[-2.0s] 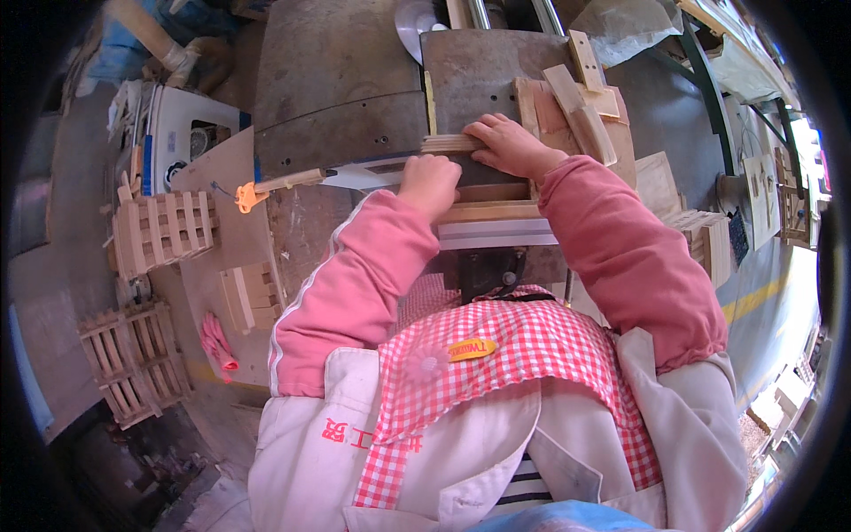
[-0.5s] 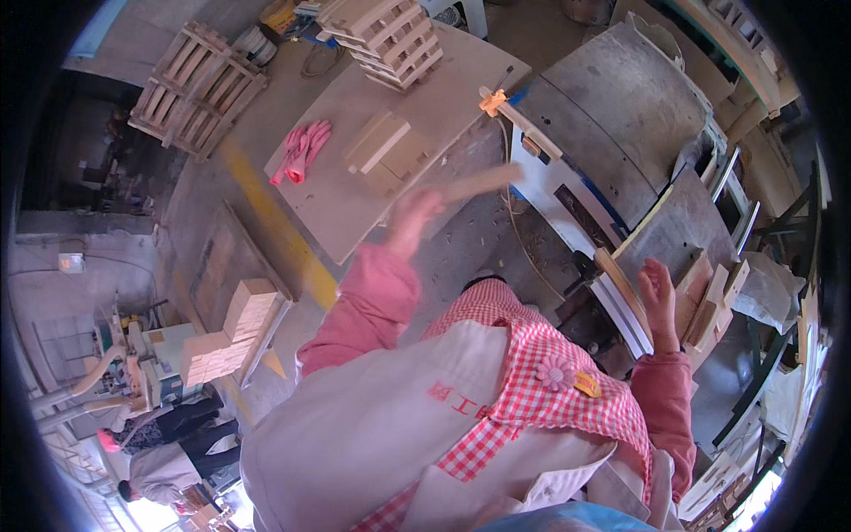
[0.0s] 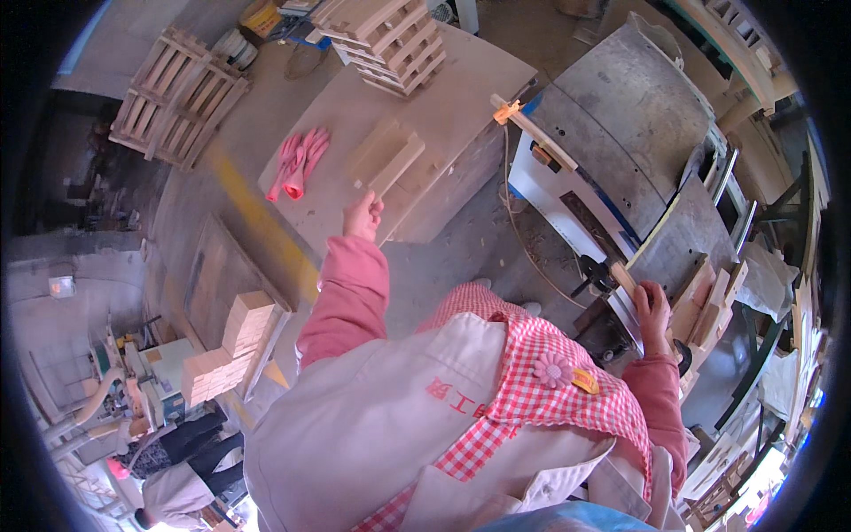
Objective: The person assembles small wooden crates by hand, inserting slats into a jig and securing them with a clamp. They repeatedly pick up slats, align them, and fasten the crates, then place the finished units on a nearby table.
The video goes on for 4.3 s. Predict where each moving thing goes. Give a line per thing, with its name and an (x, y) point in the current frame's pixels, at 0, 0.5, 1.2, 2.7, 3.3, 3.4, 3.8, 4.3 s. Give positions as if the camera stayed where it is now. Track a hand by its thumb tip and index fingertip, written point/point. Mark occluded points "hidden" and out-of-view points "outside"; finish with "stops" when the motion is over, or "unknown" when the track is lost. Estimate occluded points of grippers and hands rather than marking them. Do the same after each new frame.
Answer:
bundle of thin wooden slats: (395, 166) (393, 171) (395, 170) (414, 163) stops
left hand: (370, 191)/(370, 195) (370, 192)/(369, 199) (367, 190)/(362, 193) (508, 181)/(514, 144) (618, 299)/(642, 283) stops
right hand: (640, 289)/(644, 284) (641, 289)/(645, 287) (640, 290)/(644, 289) (651, 347)/(660, 343) (625, 435)/(641, 442) stops

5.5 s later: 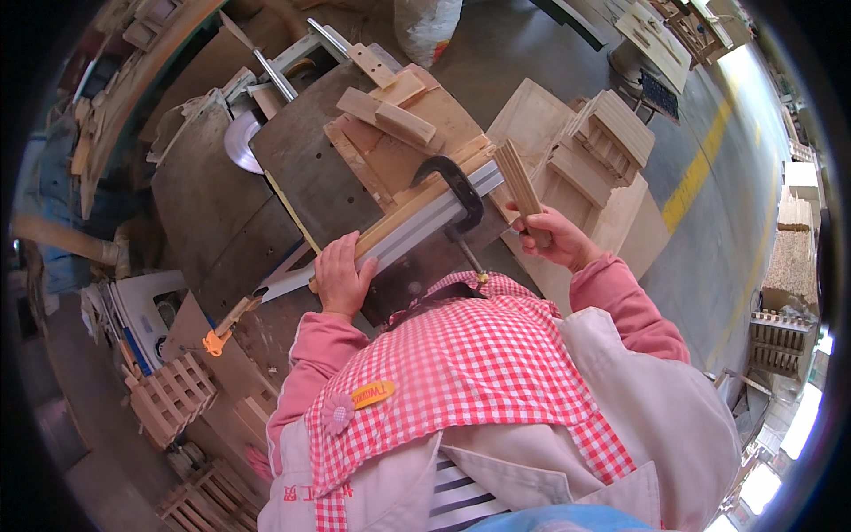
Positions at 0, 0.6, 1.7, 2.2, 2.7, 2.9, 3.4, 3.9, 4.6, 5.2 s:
bundle of thin wooden slats: (523, 193) (404, 238) (330, 212) (330, 204) (339, 206) (338, 209) (338, 196) (341, 191) (335, 200) (341, 198)
left hand: (372, 262)/(355, 235) (430, 268)/(425, 222) (397, 263)/(370, 224) (397, 265)/(369, 227) (398, 263)/(370, 226) (398, 263)/(370, 227) (399, 264)/(370, 228) (296, 226)/(290, 218) (292, 216)/(298, 216) (278, 200)/(277, 198)
right hand: (526, 220)/(511, 211) (427, 296)/(401, 277) (347, 209)/(334, 200) (337, 195)/(328, 187) (341, 188)/(332, 183) (343, 190)/(333, 186) (325, 169)/(320, 168) (316, 162)/(316, 159) (359, 102)/(347, 94) (410, 95)/(404, 80)

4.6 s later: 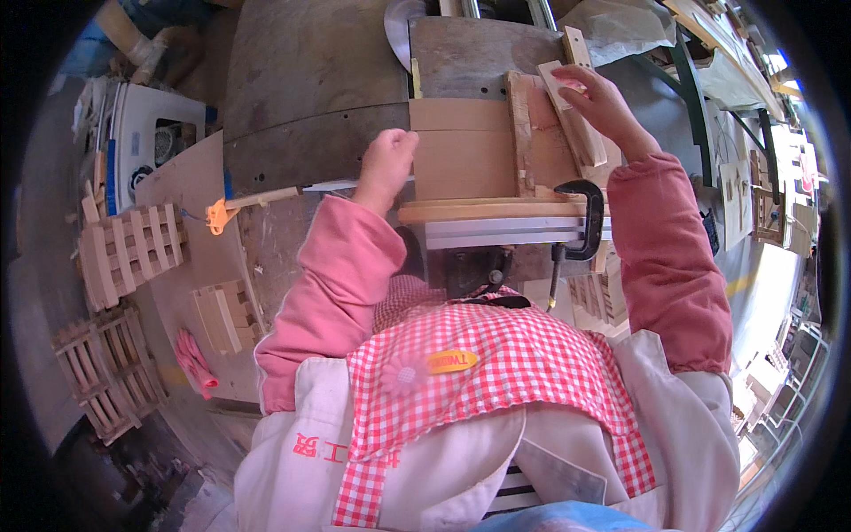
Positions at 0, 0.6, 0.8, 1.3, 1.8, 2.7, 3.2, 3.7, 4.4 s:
wooden push block with handle: (573, 114) (573, 114) (573, 115) (577, 107) (472, 126) (459, 138) stops
left hand: (405, 132)/(403, 133) (398, 104)/(391, 99) (406, 97)/(404, 91) (411, 109)/(412, 100) (410, 113)/(413, 106) (402, 104)/(407, 106) (403, 151)/(406, 152) (402, 167)/(411, 168) (421, 189)/(420, 196)
right hand: (560, 90)/(552, 72) (593, 119)/(595, 101) (586, 117)/(592, 99) (573, 113)/(579, 90) (461, 122)/(475, 115) (459, 120)/(467, 125) (459, 121)/(469, 128) (449, 127)/(468, 125) (453, 144)/(470, 125)

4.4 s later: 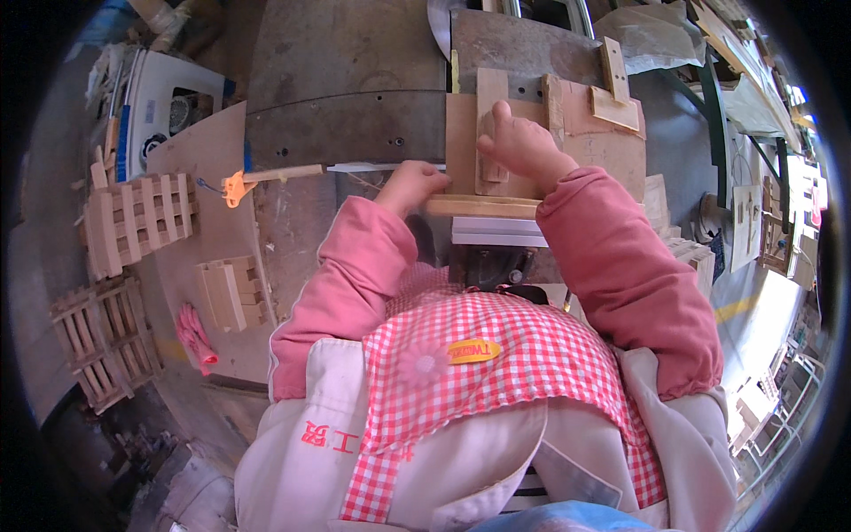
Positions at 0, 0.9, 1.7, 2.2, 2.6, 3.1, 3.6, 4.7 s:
bundle of thin wooden slats: (492, 146) (492, 145) (492, 146) (496, 138) (496, 138) (495, 110) (495, 89) (492, 46)
wooden push block with handle: (492, 133) (489, 131) (489, 132) (491, 128) (492, 118) (492, 95) (491, 75) (492, 36)
sliding saw table with wooden jig and fence: (540, 113) (540, 113) (540, 113) (540, 113) (542, 105) (543, 83) (542, 64) (535, 26)
left hand: (447, 180)/(444, 187) (435, 144)/(440, 146) (434, 104)/(433, 104) (489, 213)/(487, 179) (505, 241)/(521, 204) (508, 217)/(522, 180) (510, 194)/(523, 156) (514, 142)/(523, 105)
right hand: (485, 138)/(503, 121) (483, 137)/(500, 120) (481, 137)/(498, 122) (482, 136)/(500, 118) (482, 124)/(501, 107) (482, 101)/(503, 86) (482, 80)/(503, 66) (482, 37)/(502, 26)

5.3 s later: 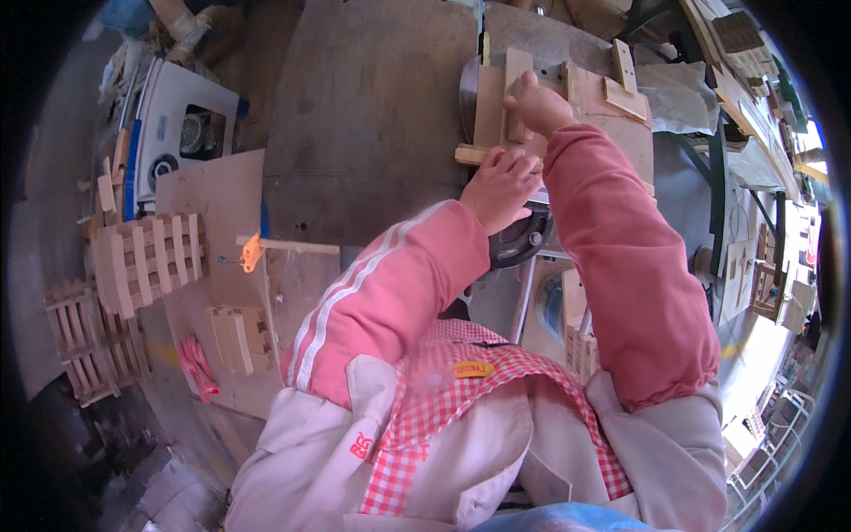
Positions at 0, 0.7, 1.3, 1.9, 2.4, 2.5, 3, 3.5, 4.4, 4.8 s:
bundle of thin wooden slats: (517, 112) (512, 179) (502, 256) (493, 248) (498, 252) (499, 247) (499, 249) (497, 250) (488, 260) (497, 260)
wooden push block with handle: (519, 100) (511, 168) (609, 246) stops
sliding saw table with wooden jig and fence: (562, 94) (559, 157) (545, 228) stops
left hand: (527, 209)/(540, 178) (514, 282)/(527, 250) (473, 276)/(471, 255) (453, 204)/(449, 203) (462, 220)/(459, 213) (470, 230)/(466, 222) (476, 251)/(475, 243) (476, 273)/(476, 263) (466, 266)/(462, 256) (434, 225)/(454, 209)
right hand: (506, 99)/(528, 84) (500, 166)/(520, 148) (604, 240)/(614, 218) (512, 208)/(509, 200) (510, 227)/(508, 215) (510, 222)/(511, 212) (504, 237)/(504, 224) (502, 250)/(503, 231) (503, 268)/(503, 242) (508, 266)/(507, 243)

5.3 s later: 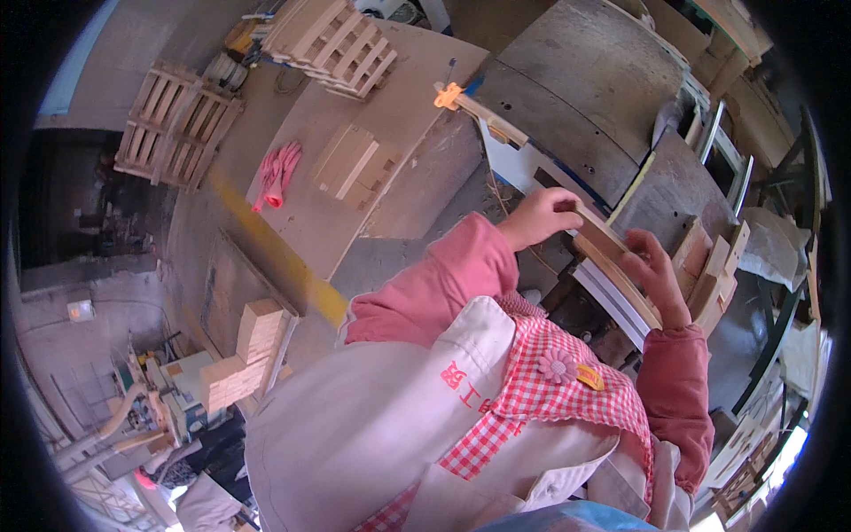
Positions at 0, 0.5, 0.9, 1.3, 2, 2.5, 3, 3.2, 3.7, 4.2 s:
bundle of thin wooden slats: (601, 235) (381, 165) (370, 167) (367, 170) (365, 171) (365, 173) (365, 173) hidden hidden hidden
left hand: (576, 221)/(577, 207) (359, 192)/(360, 195) (349, 189)/(350, 194) (344, 191)/(342, 199) (369, 185)/(369, 183) (366, 172)/(368, 170) (583, 217)/(589, 217) (622, 253)/(628, 255) (619, 262)/(623, 260) (621, 263)/(623, 260)
right hand: (630, 257)/(630, 238) (629, 276)/(633, 266) (628, 276)/(633, 267) (627, 276)/(633, 267) (626, 277)/(633, 266) (624, 279)/(632, 269) (640, 331)/(645, 328) (635, 385)/(635, 386) (635, 432)/(646, 437) (633, 433)/(644, 435)

